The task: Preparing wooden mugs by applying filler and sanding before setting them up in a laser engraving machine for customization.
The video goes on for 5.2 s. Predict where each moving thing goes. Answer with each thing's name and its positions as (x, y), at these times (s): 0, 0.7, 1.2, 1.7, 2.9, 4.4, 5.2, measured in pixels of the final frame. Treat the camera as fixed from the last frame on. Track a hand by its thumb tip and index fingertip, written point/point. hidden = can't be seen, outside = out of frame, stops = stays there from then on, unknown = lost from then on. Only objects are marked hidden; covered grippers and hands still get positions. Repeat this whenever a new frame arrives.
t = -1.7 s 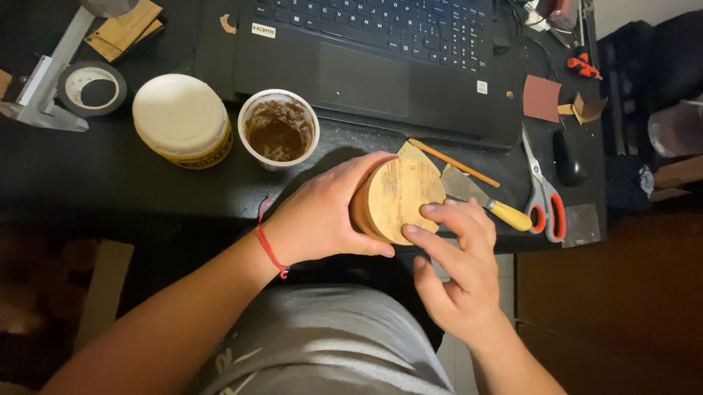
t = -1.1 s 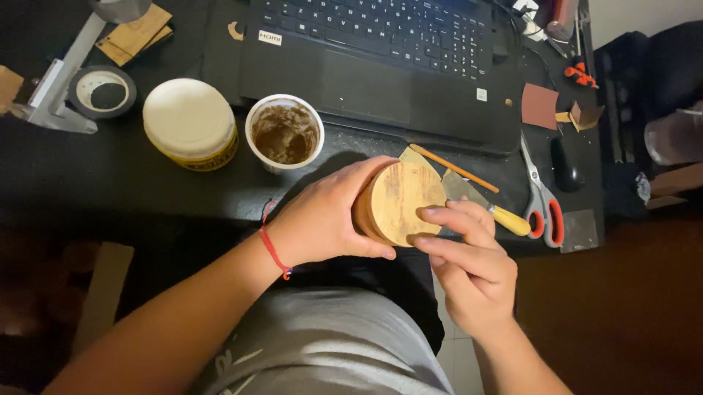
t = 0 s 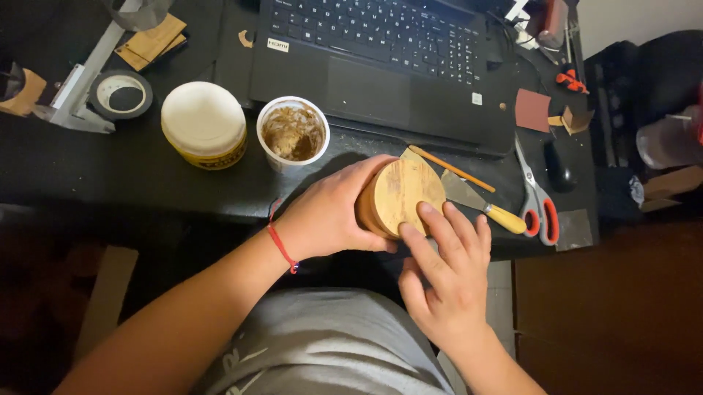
right hand: (417, 259)/(403, 230) (440, 251)/(422, 228) (428, 252)/(411, 227) (425, 252)/(398, 230) (404, 265)/(395, 235) (419, 244)/(410, 231) (416, 242)/(405, 230)

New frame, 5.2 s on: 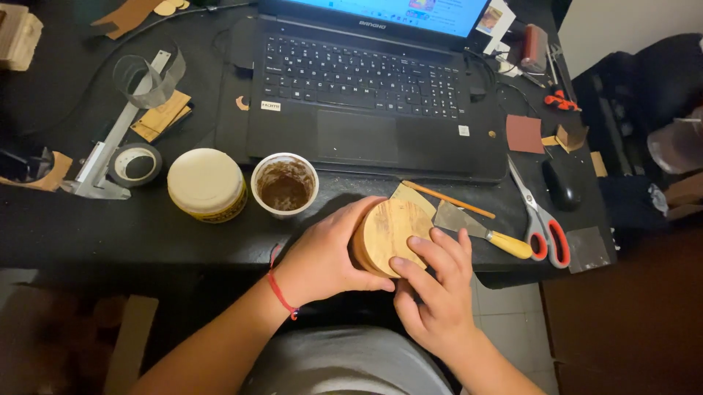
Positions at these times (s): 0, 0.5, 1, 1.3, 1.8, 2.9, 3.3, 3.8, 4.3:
left hand: (389, 287)/(384, 201) (390, 285)/(385, 200) (391, 290)/(387, 201) (392, 289)/(390, 205) (390, 290)/(387, 201) (390, 291)/(385, 201) (389, 293)/(384, 200) (391, 291)/(384, 201) (417, 287)/(397, 204)
right hand: (411, 276)/(397, 265) (411, 275)/(397, 264) (429, 283)/(408, 279) (418, 281)/(422, 229) (416, 284)/(428, 224) (415, 281)/(421, 221) (415, 288)/(422, 225) (414, 296)/(425, 230) (410, 313)/(428, 238)

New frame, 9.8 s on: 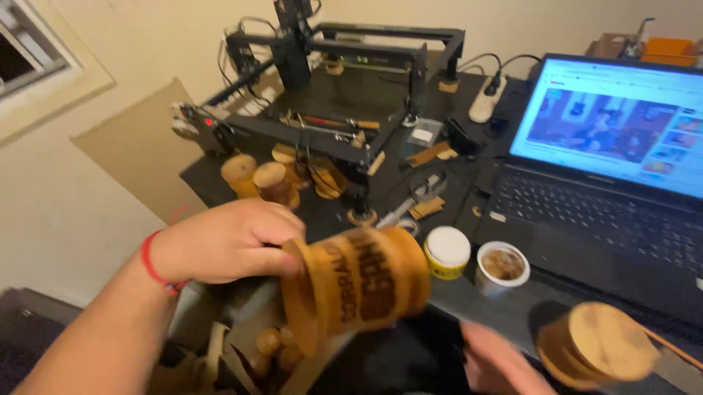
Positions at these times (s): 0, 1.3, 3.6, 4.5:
wooden mug with engraved lettering: (357, 285) (490, 281) (485, 355) (369, 321)
left hand: (306, 265)/(289, 277) (433, 264)/(494, 305) (491, 328)/(477, 335) (333, 351)/(364, 278)
right hand: (482, 390)/(466, 341) outside/(405, 342) outside/(538, 317) (392, 393)/(449, 327)

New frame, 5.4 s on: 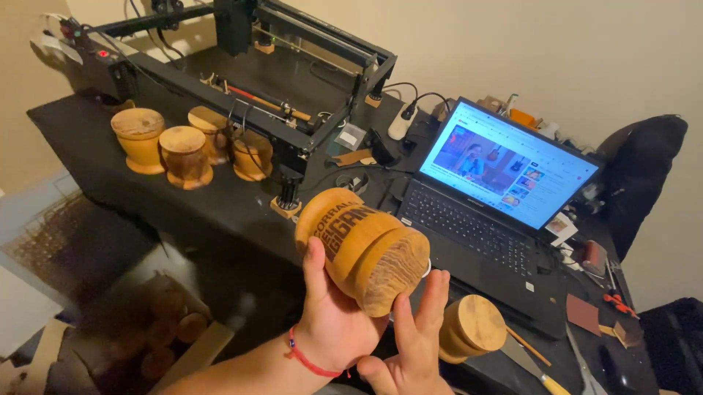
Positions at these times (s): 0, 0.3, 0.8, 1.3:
wooden mug with engraved lettering: (361, 251) (361, 250) (363, 253) (337, 275)
left hand: (312, 240)/(377, 222) (312, 239)/(378, 222) (312, 240)/(378, 222) (320, 288)/(340, 260)
right hand: (366, 365)/(406, 293) (368, 372)/(398, 302) (382, 378)/(397, 315) (350, 302)/(407, 247)

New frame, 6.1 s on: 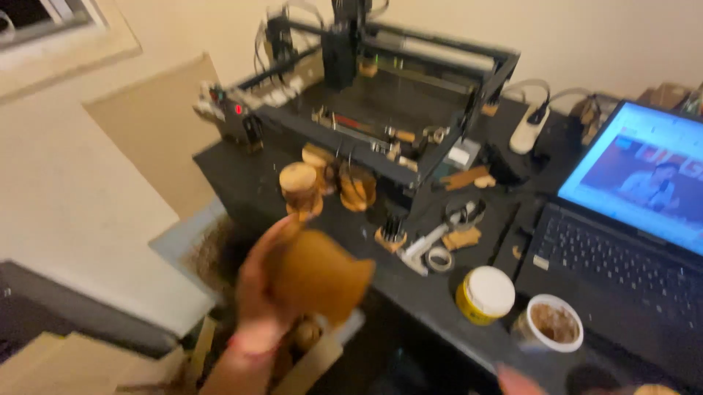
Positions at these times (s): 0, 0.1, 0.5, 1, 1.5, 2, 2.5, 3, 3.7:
plain honey-colored wooden mug: (316, 275) (356, 262) (393, 258) (390, 273) (402, 257) (422, 206) (386, 99) (354, 102) (345, 102)
left hand: (289, 261)/(285, 221) (303, 252)/(324, 216) (324, 246)/(362, 204) (321, 287)/(345, 188) (344, 242)/(348, 194) (329, 226)/(337, 186) (365, 219)/(375, 233) (369, 220)/(376, 234) (371, 225)/(375, 238)

